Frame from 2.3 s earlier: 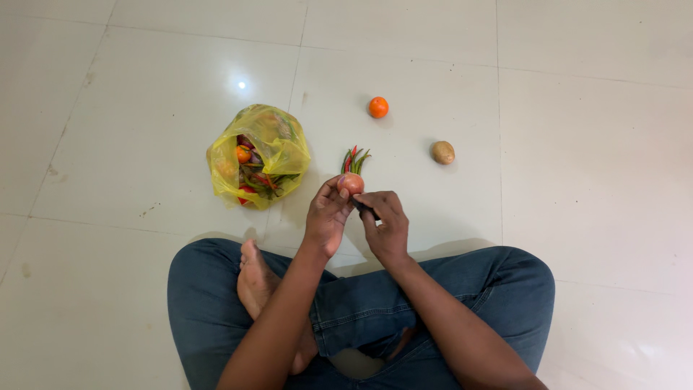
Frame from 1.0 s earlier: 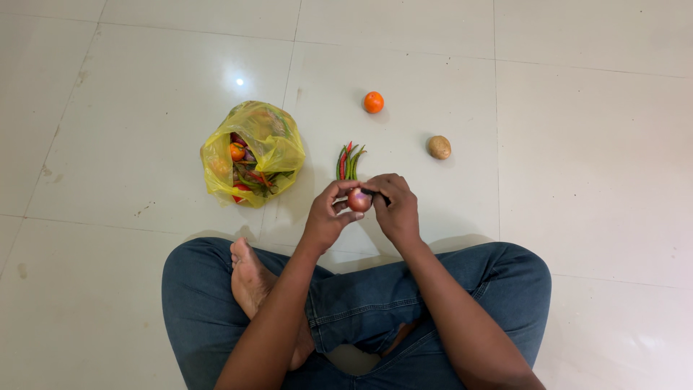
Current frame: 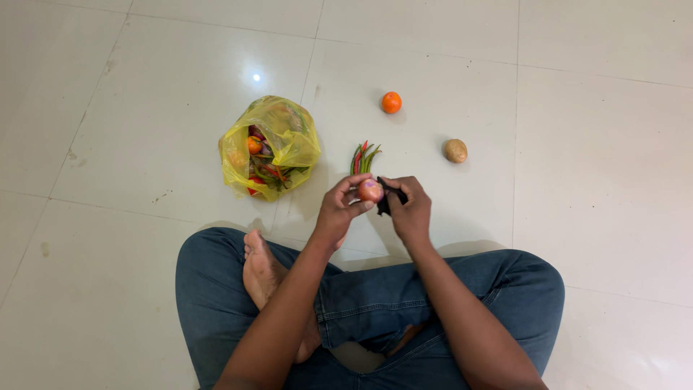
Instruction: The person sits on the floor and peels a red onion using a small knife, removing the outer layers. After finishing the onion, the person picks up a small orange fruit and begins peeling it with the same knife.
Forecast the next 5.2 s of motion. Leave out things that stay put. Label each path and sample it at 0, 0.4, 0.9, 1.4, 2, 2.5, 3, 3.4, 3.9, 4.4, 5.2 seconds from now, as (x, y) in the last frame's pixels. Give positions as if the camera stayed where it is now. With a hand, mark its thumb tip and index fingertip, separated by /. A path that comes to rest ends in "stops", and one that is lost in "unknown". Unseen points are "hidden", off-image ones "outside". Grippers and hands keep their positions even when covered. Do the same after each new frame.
red onion: (370, 191) (362, 194) (347, 187) (360, 185) (365, 186) (362, 190) (372, 194) (363, 190) stops
small black cloth: (389, 199) (369, 193) (373, 220) (374, 197) (372, 198) (376, 198) (387, 192) (378, 197) stops
left hand: (372, 207)/(369, 176) (367, 207)/(366, 181) (354, 202)/(340, 174) (363, 198)/(358, 175) (363, 196)/(359, 175) (367, 196)/(364, 177) (374, 212)/(372, 182) (368, 202)/(362, 176) (369, 202)/(364, 177) (367, 202)/(361, 176) (367, 200)/(364, 171)
right hand: (389, 191)/(385, 180) (378, 197)/(368, 186) (369, 214)/(365, 203) (377, 198)/(370, 185) (377, 201)/(368, 190) (379, 199)/(370, 186) (391, 190)/(380, 176) (383, 196)/(372, 183) (379, 200)/(367, 187) stops

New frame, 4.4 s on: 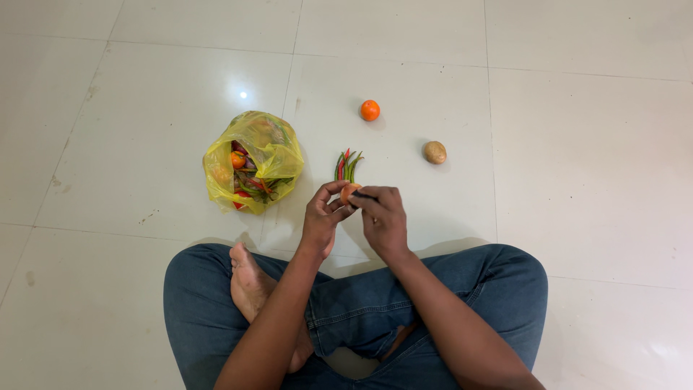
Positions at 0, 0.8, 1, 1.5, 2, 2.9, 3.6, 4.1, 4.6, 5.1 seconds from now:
small black cloth: (363, 197) (361, 200) (374, 203) (375, 206) (368, 206) (373, 205) (366, 211) (374, 204) (370, 205) (376, 205)
left hand: (353, 208)/(347, 183) (353, 206)/(349, 178) (351, 203)/(348, 185) (344, 197)/(356, 182) (332, 189)/(346, 181) (341, 192)/(360, 187) (336, 192)/(341, 178) (353, 206)/(355, 187) (355, 207)/(353, 182) (347, 203)/(355, 187)
right hand: (366, 207)/(353, 196) (367, 205)/(355, 196) (372, 198)/(364, 189) (372, 198)/(363, 192) (368, 199)/(359, 187) (373, 198)/(362, 189) (363, 207)/(349, 199) (377, 198)/(364, 188) (372, 201)/(359, 189) (376, 197)/(364, 184)

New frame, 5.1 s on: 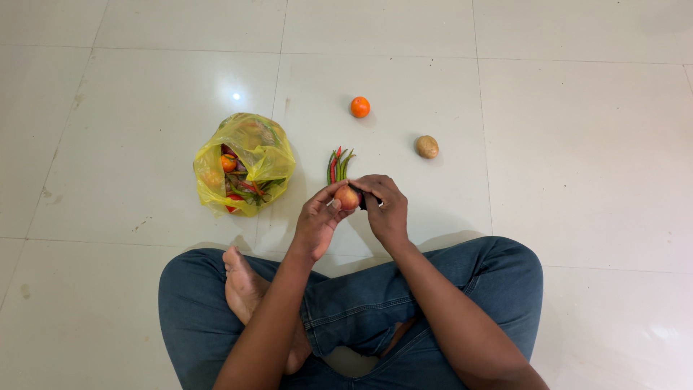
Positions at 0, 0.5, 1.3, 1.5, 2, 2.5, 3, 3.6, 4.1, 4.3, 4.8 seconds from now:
red onion: (348, 197) (345, 201) (344, 205) (337, 194) (336, 192) (343, 195) (332, 196) (327, 204) stops
small black cloth: (367, 200) (365, 202) (363, 203) (361, 204) (358, 203) (362, 202) (366, 190) (354, 199) (353, 205) stops
left hand: (338, 200)/(345, 183) (337, 197)/(345, 180) (336, 191)/(351, 191) (325, 187)/(336, 178) (342, 198)/(329, 182) (344, 201)/(336, 184) (330, 195)/(333, 179) (351, 201)/(337, 201) (346, 203)/(342, 193) (348, 206)/(349, 194) (349, 201)/(345, 198)
right hand: (367, 193)/(353, 180) (365, 195)/(353, 183) (363, 199)/(348, 193) (360, 195)/(352, 185) (358, 197)/(348, 187) (363, 196)/(352, 183) (368, 186)/(367, 171) (360, 196)/(361, 188) (354, 201)/(354, 193) (356, 203)/(356, 198) (359, 198)/(358, 181)

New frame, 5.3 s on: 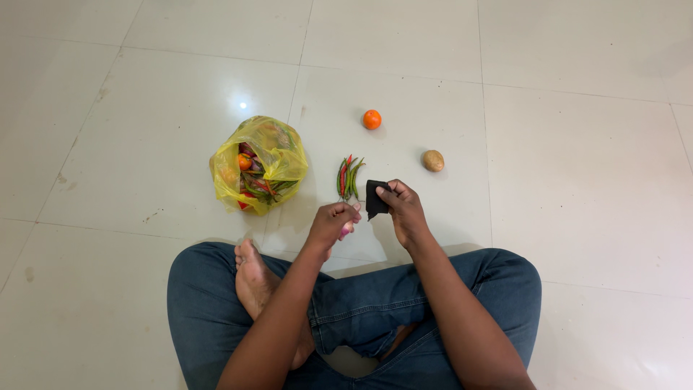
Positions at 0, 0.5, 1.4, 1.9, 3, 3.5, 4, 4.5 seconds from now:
red onion: (345, 227) (349, 225) (347, 224) (342, 224) (354, 210) (350, 211) (390, 214) (434, 202)
small black cloth: (377, 198) (368, 196) (364, 194) (369, 197) (366, 206) (360, 212) (485, 171) (500, 165)
left hand: (359, 207)/(358, 219) (353, 201)/(358, 211) (350, 202)/(354, 204) (348, 205)/(350, 199) (354, 217)/(354, 198) (358, 219)/(355, 199) (391, 224)/(387, 200) (435, 210)/(425, 173)
right hand: (381, 189)/(385, 193) (372, 192)/(374, 194) (366, 195)/(367, 189) (368, 197)/(373, 186) (374, 210)/(360, 193) (369, 217)/(355, 204) (485, 175)/(481, 160) (502, 166)/(506, 150)

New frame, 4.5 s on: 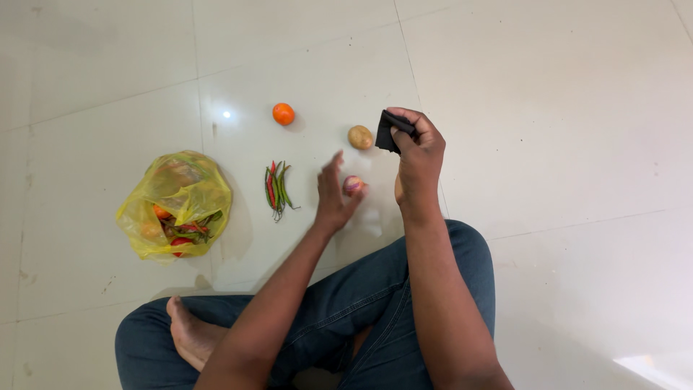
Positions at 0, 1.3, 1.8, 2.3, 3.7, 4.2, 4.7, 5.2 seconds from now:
red onion: (353, 186) (338, 170) (331, 163) (331, 182) stops
small black cloth: (392, 131) hidden hidden (341, 149) (263, 236) (282, 205) (275, 209) (257, 213)
orange tomato: (284, 114) (246, 113) (248, 130) stops
brown potato: (361, 138) (361, 138) (325, 109) (315, 119) stops
orange tomato: (162, 210) (162, 210) (162, 210) (162, 210) (154, 214) (131, 237) (242, 221) (260, 218)
left hand: (365, 190)/(339, 155) (258, 125)/(253, 103) (337, 121)/(338, 95) (340, 119)/(312, 82) (168, 221)/(147, 215) (141, 237)/(121, 227) (232, 226)/(239, 209) (265, 226)/(256, 210)
right hand: (395, 131)/(391, 112) (337, 187)/(340, 158) (331, 176)/(332, 144) (321, 155)/(333, 139) (264, 242)/(254, 210) (282, 204)/(283, 188) (274, 209)/(266, 195) (268, 216)/(246, 206)

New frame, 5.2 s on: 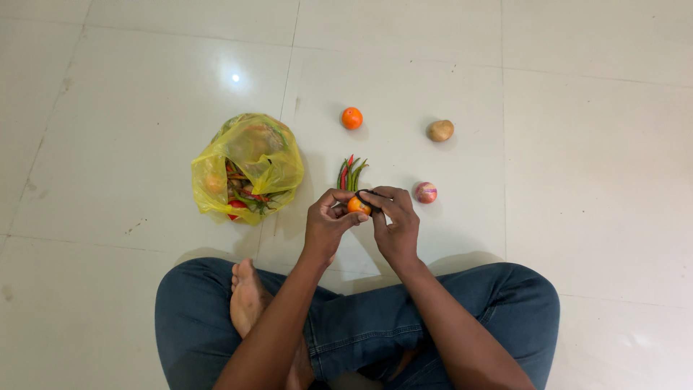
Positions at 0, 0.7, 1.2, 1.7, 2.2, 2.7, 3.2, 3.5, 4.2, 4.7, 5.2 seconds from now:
left hand: (365, 215)/(356, 197) (358, 210)/(355, 189) (360, 209)/(355, 192) (364, 217)/(360, 192) (363, 214)/(362, 194) (353, 201)/(350, 195) (352, 202)/(352, 197) (351, 201)/(350, 190) (351, 201)/(351, 187) (358, 208)/(358, 190) (362, 212)/(359, 190)

